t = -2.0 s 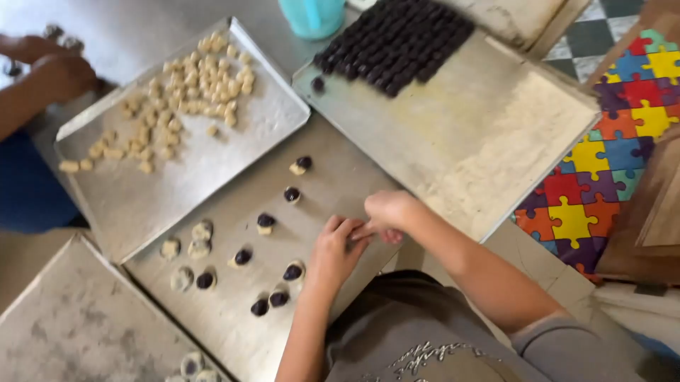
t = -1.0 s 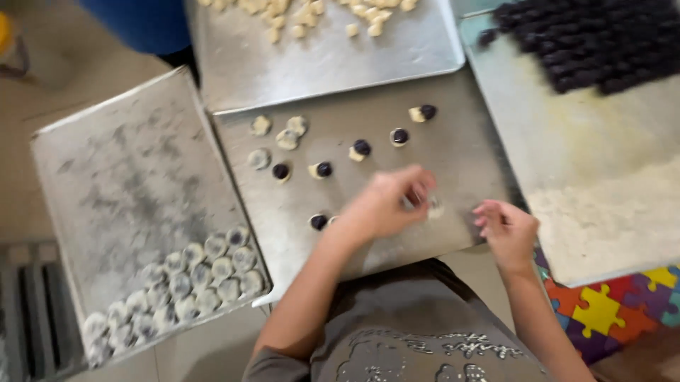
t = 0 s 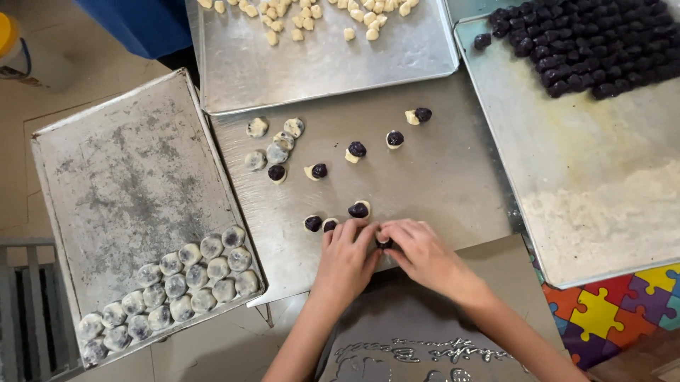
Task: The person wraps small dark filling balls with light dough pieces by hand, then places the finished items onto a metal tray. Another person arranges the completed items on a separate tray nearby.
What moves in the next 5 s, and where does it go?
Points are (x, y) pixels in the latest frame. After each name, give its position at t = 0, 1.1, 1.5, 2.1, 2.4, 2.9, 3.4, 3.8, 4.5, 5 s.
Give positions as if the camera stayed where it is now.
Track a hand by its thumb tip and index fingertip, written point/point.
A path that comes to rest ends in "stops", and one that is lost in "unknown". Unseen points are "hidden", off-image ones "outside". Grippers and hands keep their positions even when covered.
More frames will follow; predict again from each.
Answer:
dough piece with dark filling: (384, 241) (407, 234) (405, 233) (407, 234) (406, 229) (405, 226) (403, 222) (406, 223) stops
left hand: (378, 254)/(377, 227) (408, 245)/(409, 222) (405, 239)/(403, 220) (406, 237)/(402, 224) (400, 226)/(398, 219) (398, 224)/(399, 216) (398, 226)/(398, 214) (403, 230)/(408, 223) (413, 234)/(408, 217) (405, 239)/(399, 224)
right hand: (386, 251)/(384, 241) (411, 238)/(407, 222) (413, 236)/(407, 220) (411, 230)/(411, 224) (408, 240)/(409, 229) (407, 243)/(412, 231) (409, 242)/(404, 214) (408, 228)/(403, 220) (402, 230)/(430, 238) (418, 197)/(426, 218)

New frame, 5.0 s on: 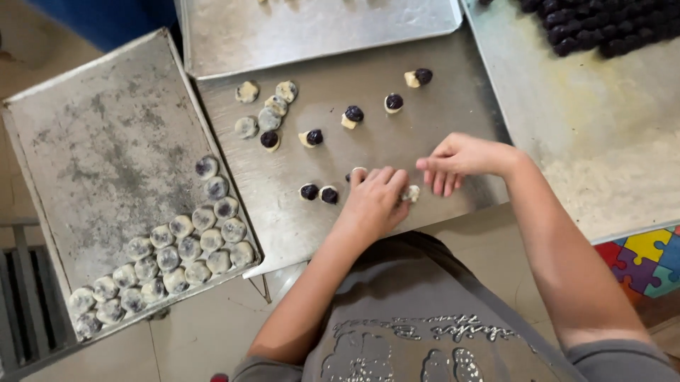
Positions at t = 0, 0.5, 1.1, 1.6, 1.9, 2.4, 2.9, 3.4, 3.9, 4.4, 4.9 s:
dough piece with dark filling: (410, 193) (298, 85) stops
dough piece with dark filling: (354, 175) (357, 179) (360, 190) (379, 173) (391, 176) (390, 189) (388, 183) (388, 180) stops
left hand: (406, 207)/(400, 192) (346, 189)/(343, 167) (357, 204)/(356, 188) (369, 176)/(377, 158) (378, 181)/(393, 162) (380, 188)/(391, 175) (382, 180)/(383, 172) (383, 182)/(383, 173) (387, 183)/(385, 171) (387, 182)/(388, 178) (380, 190)/(377, 159)
right hand: (420, 162)/(427, 185) (361, 180)/(357, 172) (370, 194)/(361, 184) (390, 181)/(389, 165) (393, 186)/(392, 166) (393, 187)/(389, 173) (392, 199)/(389, 175) (394, 199)/(393, 177) (395, 183)/(392, 177) (394, 179)/(389, 172) (412, 161)/(425, 173)

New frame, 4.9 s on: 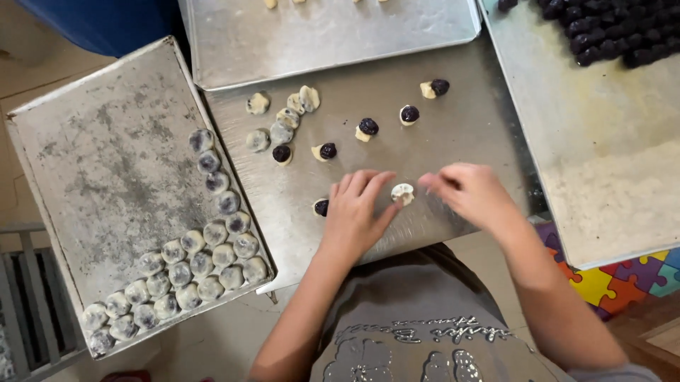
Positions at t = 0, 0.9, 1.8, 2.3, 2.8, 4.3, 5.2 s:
dough piece with dark filling: (403, 194) (415, 198) (292, 152) stops
dough piece with dark filling: (341, 210) (341, 210) (343, 213) (348, 221) (370, 203) (410, 213) (401, 206)
left hand: (396, 208)/(393, 177) (411, 208)/(409, 194) (344, 215)/(338, 206) (352, 239)/(344, 221) (370, 215)/(376, 195) (405, 219)/(404, 199) (402, 210)/(402, 199)
right hand: (429, 179)/(442, 190) (439, 169)/(433, 187) unknown

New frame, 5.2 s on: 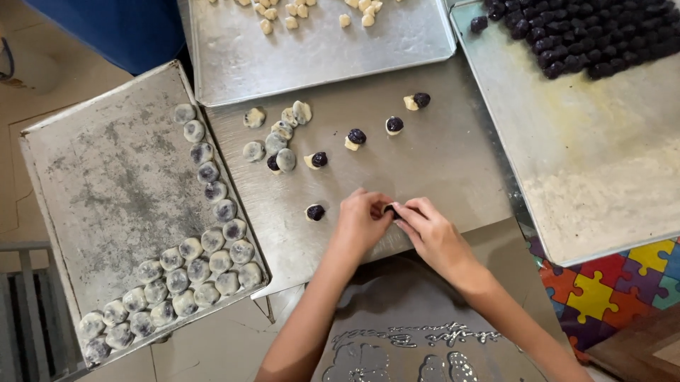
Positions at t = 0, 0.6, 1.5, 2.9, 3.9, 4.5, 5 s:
dough piece with dark filling: (390, 210) (392, 207) (391, 204) (397, 203) (286, 137) stops
dough piece with dark filling: (314, 212) (314, 212) (314, 212) (314, 212) (317, 217) (331, 214) (344, 208)
left hand: (391, 214)/(391, 203) (388, 208)/(388, 200) (391, 210)/(395, 203) (390, 207)/(391, 194) (321, 219)/(314, 202) (323, 223)/(318, 200) (339, 215)/(336, 200)
right hand: (400, 223)/(396, 215) (399, 219)/(398, 214) (396, 209)/(390, 201) (399, 181)/(416, 205) (374, 186)/(376, 190) (332, 227)/(332, 206) (348, 212)/(342, 196)

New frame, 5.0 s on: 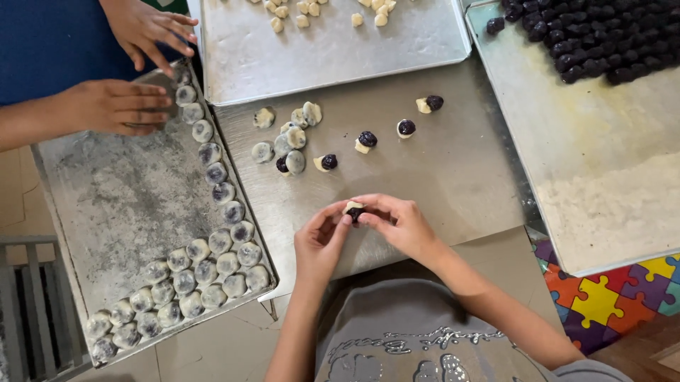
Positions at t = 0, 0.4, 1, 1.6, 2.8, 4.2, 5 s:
dough piece with dark filling: (354, 211) (361, 212) (364, 217) (366, 222) (362, 217) (361, 209) (359, 207)
left hand: (349, 219)/(346, 203) (359, 219)/(355, 200) (362, 219)/(358, 205) (365, 222)/(362, 214) (366, 223)/(362, 212) (357, 215)/(362, 207) (369, 218)/(368, 194)
right hand: (358, 216)/(352, 199) (364, 215)/(362, 202) (370, 218)/(365, 203) (369, 223)/(370, 215) (374, 225)/(366, 215) (368, 211)/(363, 210) (357, 217)/(393, 218)

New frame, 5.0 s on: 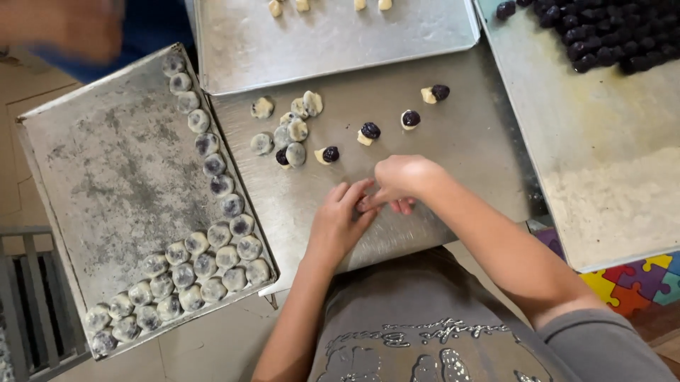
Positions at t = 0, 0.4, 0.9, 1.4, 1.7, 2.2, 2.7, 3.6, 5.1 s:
dough piece with dark filling: (363, 203) (366, 197) (373, 206) (291, 182) stops
dough piece with dark filling: (410, 119) (410, 119) (409, 119) (406, 136) (390, 192) (399, 207) (394, 212) (394, 214) (398, 203)
left hand: (373, 213)/(373, 188) (373, 206)/(368, 184) (367, 219)/(368, 202) (352, 210)/(350, 181) (383, 204)/(387, 181) (397, 210)/(394, 192) (388, 212)/(386, 196) (394, 217)/(387, 207) (397, 214)/(398, 197)
right hand: (361, 212)/(398, 213) (375, 197)/(391, 206) (418, 108)/(416, 110) (405, 142)/(406, 132) (396, 197)/(395, 177) (406, 203)/(398, 193) (397, 214)/(391, 199) (397, 219)/(398, 208) (402, 207)/(398, 198)

